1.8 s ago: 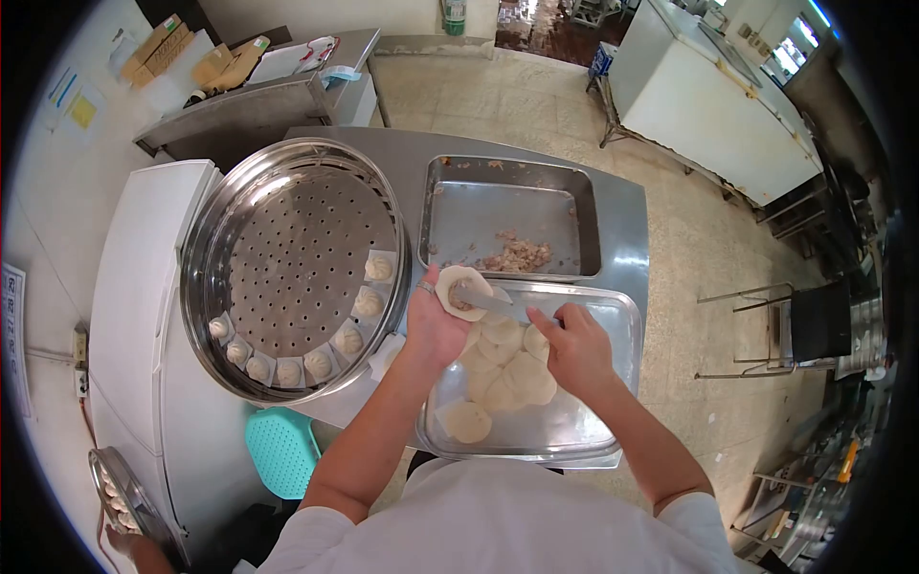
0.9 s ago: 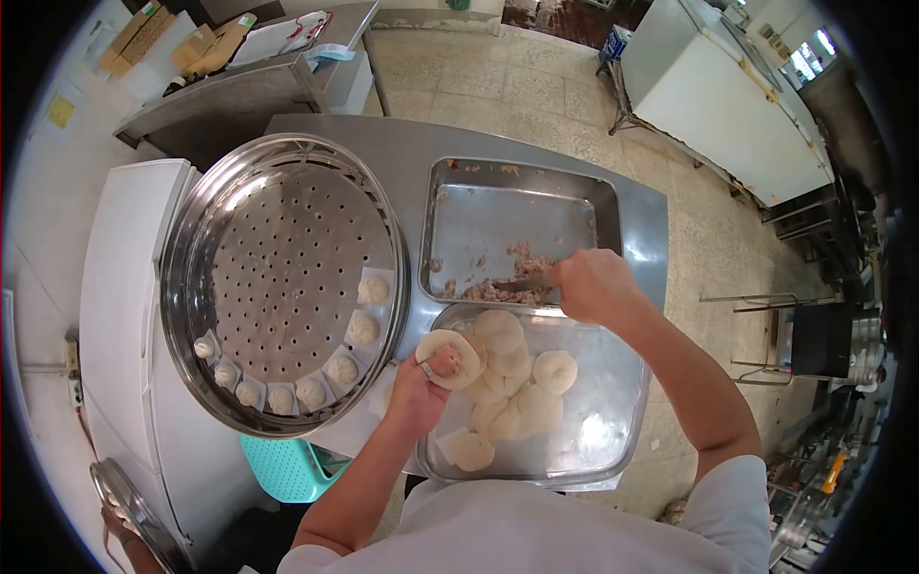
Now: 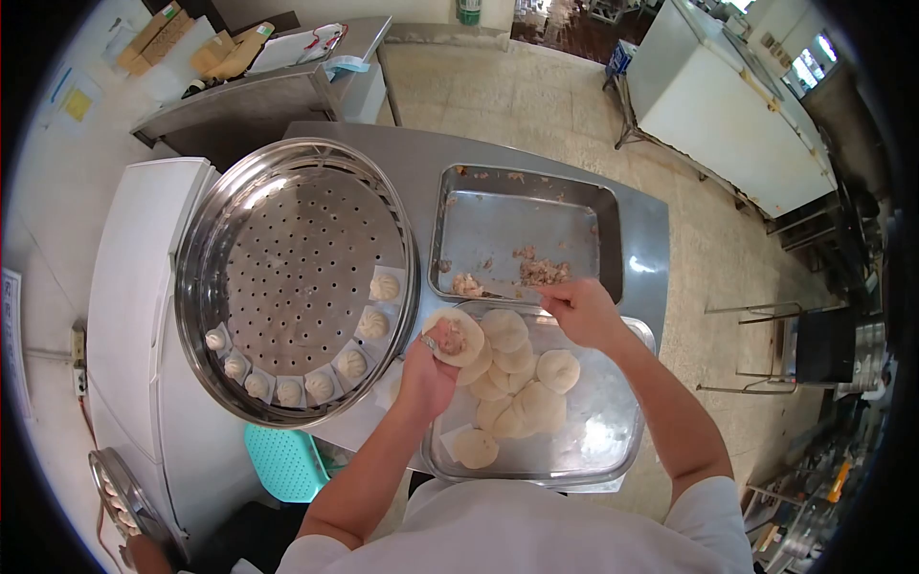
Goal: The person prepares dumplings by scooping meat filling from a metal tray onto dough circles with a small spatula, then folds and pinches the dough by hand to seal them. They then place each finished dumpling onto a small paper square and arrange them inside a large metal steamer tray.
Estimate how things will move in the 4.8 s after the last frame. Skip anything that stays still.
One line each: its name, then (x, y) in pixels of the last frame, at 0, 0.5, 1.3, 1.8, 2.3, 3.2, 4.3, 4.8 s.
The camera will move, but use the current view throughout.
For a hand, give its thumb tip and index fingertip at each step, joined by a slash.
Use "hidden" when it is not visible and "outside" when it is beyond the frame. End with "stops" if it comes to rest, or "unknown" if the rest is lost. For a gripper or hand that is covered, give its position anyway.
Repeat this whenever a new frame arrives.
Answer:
dough wrapper with meat filling (dumpling): (452, 337) (463, 293) (492, 356) (466, 362) (427, 406) (480, 530) outside (488, 573)
small metal spatula: (508, 297) (520, 308) (546, 353) (569, 329) (552, 297) (619, 298) stops
left hand: (440, 322)/(457, 315) (441, 276)/(462, 271) (452, 313)/(505, 330) (454, 345)/(476, 343) (445, 420)/(442, 388) (491, 534)/(479, 512) outside/(410, 568) outside/(498, 566)
right hand: (553, 306)/(540, 291) (571, 362)/(556, 334) (603, 403)/(587, 386) (620, 397)/(610, 377) (587, 321)/(585, 317) (533, 531)/(528, 524) outside (521, 568)/(516, 573)

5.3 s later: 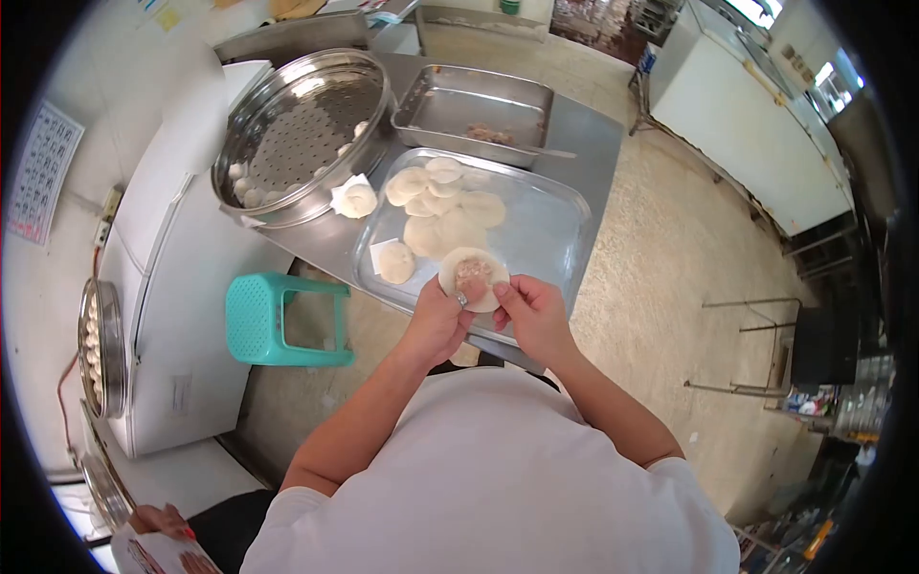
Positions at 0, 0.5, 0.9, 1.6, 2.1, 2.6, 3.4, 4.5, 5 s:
dough wrapper with meat filling (dumpling): (474, 278) (479, 260) (438, 243) (434, 236) (441, 243) (445, 250) (445, 242) (441, 254) (448, 245)
left hand: (480, 283)/(483, 265) (483, 262)/(487, 245) (438, 236)/(449, 229) (439, 227)/(451, 232) (448, 235)/(462, 241) (452, 249)/(460, 253) (454, 235)/(467, 243) (447, 255)/(460, 258) (441, 219)/(459, 228)
right hand: (498, 287)/(491, 299) (506, 264)/(504, 278) (463, 251)/(463, 260) (455, 247)/(457, 248) (461, 241)/(463, 248) (466, 253)/(469, 260) (465, 246)/(466, 245) (452, 255)/(455, 255) (459, 250)/(462, 252)

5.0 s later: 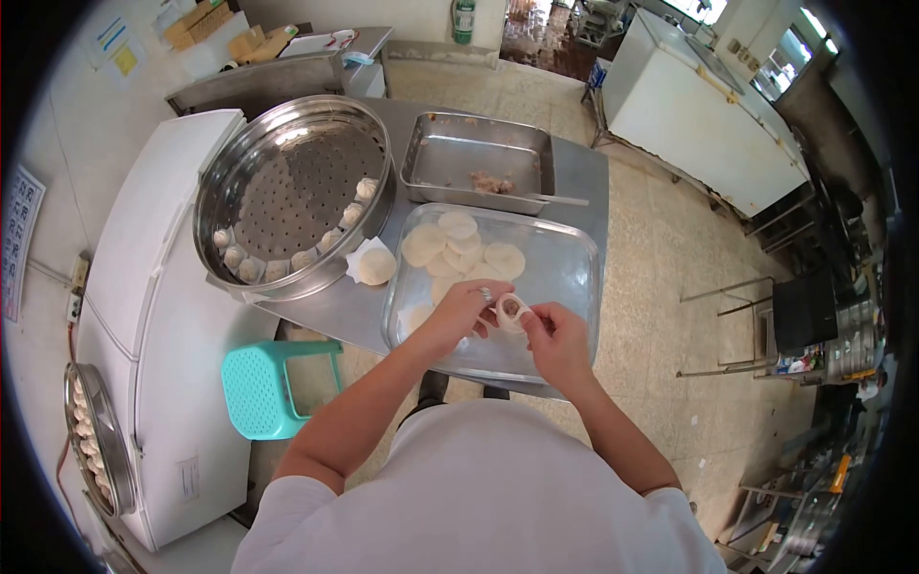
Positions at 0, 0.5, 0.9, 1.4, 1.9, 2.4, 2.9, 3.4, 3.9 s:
dough wrapper with meat filling (dumpling): (511, 311) (499, 306) (500, 305) (489, 297) (479, 303) (472, 305) (470, 309) (469, 321) (472, 332)
left hand: (503, 288)/(513, 291) (483, 276)/(501, 298) (484, 274)/(502, 300) (477, 268)/(494, 290) (462, 261)/(489, 293) (448, 249)/(487, 295) (437, 263)/(488, 296) (426, 248)/(489, 306) (443, 253)/(489, 321)
right hand: (526, 316)/(526, 316) (510, 315)/(511, 309) (512, 310)/(513, 302) (497, 305)/(498, 302) (496, 304)/(495, 297) (496, 313)/(493, 307) (492, 313)/(493, 307) (503, 331)/(494, 326) (500, 336)/(489, 333)

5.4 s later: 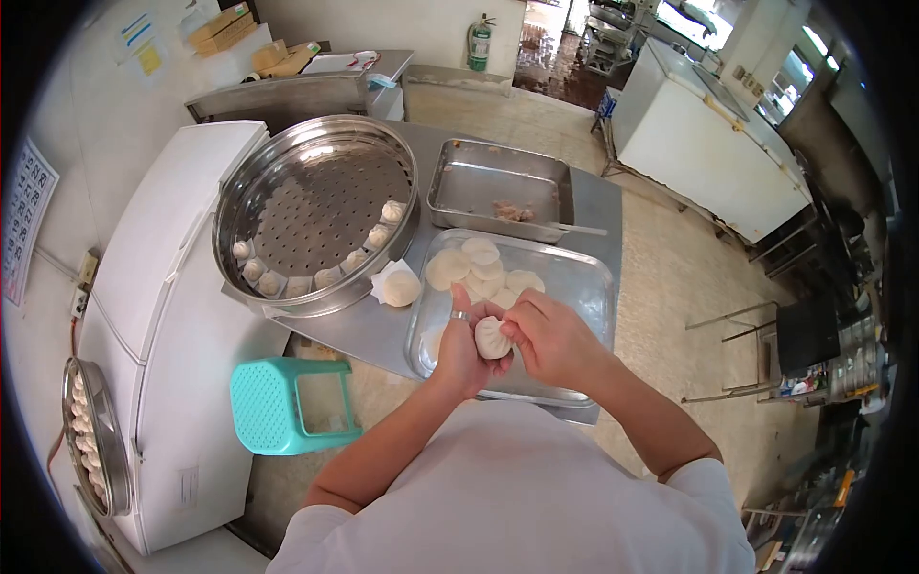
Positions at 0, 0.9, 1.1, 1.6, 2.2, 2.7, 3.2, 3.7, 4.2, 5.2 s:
dough wrapper with meat filling (dumpling): (492, 337) (461, 355) (473, 360) (509, 352) (557, 325) (524, 315) (514, 194) (464, 195) (483, 204) (510, 332)
left hand: (449, 283)/(502, 325) (444, 300)/(477, 346) (455, 304)/(490, 352) (470, 299)/(529, 333) (486, 310)/(541, 328) (489, 315)/(514, 324) (400, 307)/(418, 317) (395, 314)/(401, 320) (382, 307)/(379, 311) (426, 331)/(427, 323)
right hand: (507, 331)/(510, 325) (474, 352)/(476, 351) (486, 360)/(489, 352) (511, 372)/(519, 331) (550, 335)/(547, 309) (524, 305)/(511, 302) (506, 190)/(507, 186) (464, 197)/(462, 189) (482, 197)/(478, 194) (508, 327)/(504, 322)

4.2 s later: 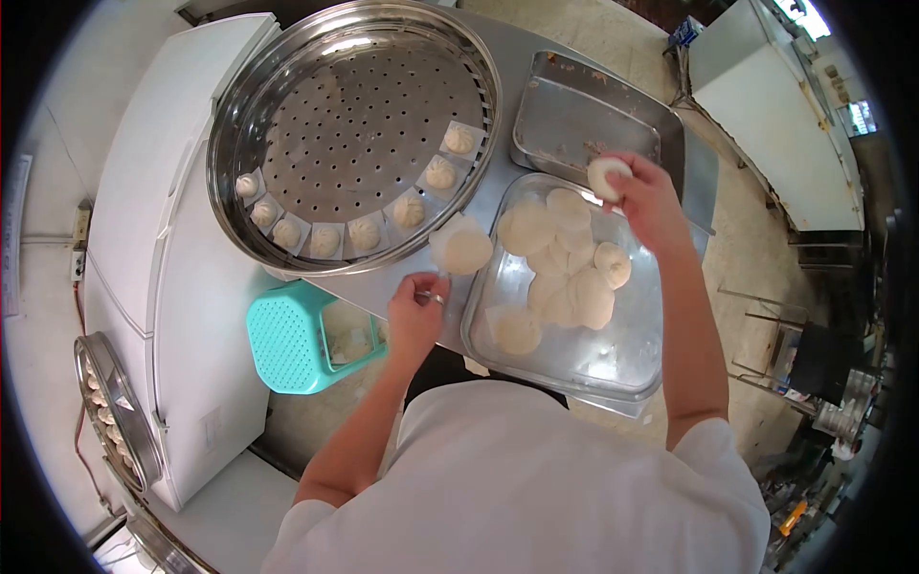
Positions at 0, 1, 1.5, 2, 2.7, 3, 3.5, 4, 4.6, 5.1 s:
dough wrapper with meat filling (dumpling): (607, 178) (599, 348) (607, 347) (604, 348) (648, 375) (620, 369) (602, 351) (607, 353) (611, 354) (542, 346)
small white paper square: hidden (496, 311) (502, 304) (503, 300) (602, 345) (596, 364) (584, 358) (593, 359) (595, 354) (522, 340)
left hand: (443, 281)/(436, 282) (496, 315)/(497, 303) (491, 310)/(494, 292) (491, 312)/(493, 282) (596, 348)/(607, 327) (584, 362)/(600, 349) (571, 369)/(590, 352) (585, 361)/(604, 341) (560, 367)/(554, 354) (501, 333)/(512, 313)
right hand: (610, 171)/(600, 158) (604, 348)/(597, 334) (611, 347)/(605, 333) (607, 348)/(601, 336) (649, 381)/(654, 363) (618, 379)/(630, 360) (599, 366)/(612, 340) (605, 370)/(617, 346) (606, 372)/(611, 347) (537, 363)/(539, 335)

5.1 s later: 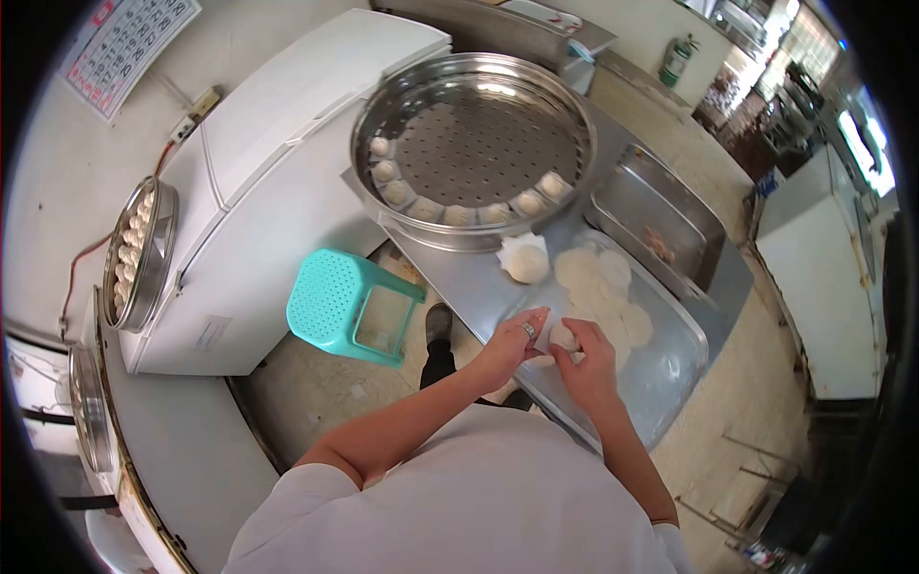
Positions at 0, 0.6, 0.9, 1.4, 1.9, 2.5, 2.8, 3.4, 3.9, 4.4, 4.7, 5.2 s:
dough wrapper with meat filling (dumpling): (564, 336) (400, 115) (393, 127) stops
small white paper square: (549, 334) (391, 120) (390, 134) stops
left hand: (537, 312)/(548, 311) (350, 104)/(365, 110) (299, 164)/(310, 166) (316, 192)/(322, 191) (321, 197)/(326, 194) (313, 209)/(315, 204) (301, 209)/(304, 204) (322, 239)/(327, 231) (379, 313)/(384, 300) (419, 345)/(433, 327) (451, 375)/(461, 366) (573, 400)/(576, 391)
right hand: (556, 347)/(566, 321) (383, 116)/(386, 101) (385, 126)/(385, 114) (383, 123)/(380, 116) (381, 124)/(378, 117) (375, 126)/(375, 116) (378, 121)/(377, 109) (374, 165)/(381, 167) (400, 316)/(412, 322) (472, 375)/(475, 375) (654, 449)/(648, 451) (619, 377)/(625, 363)

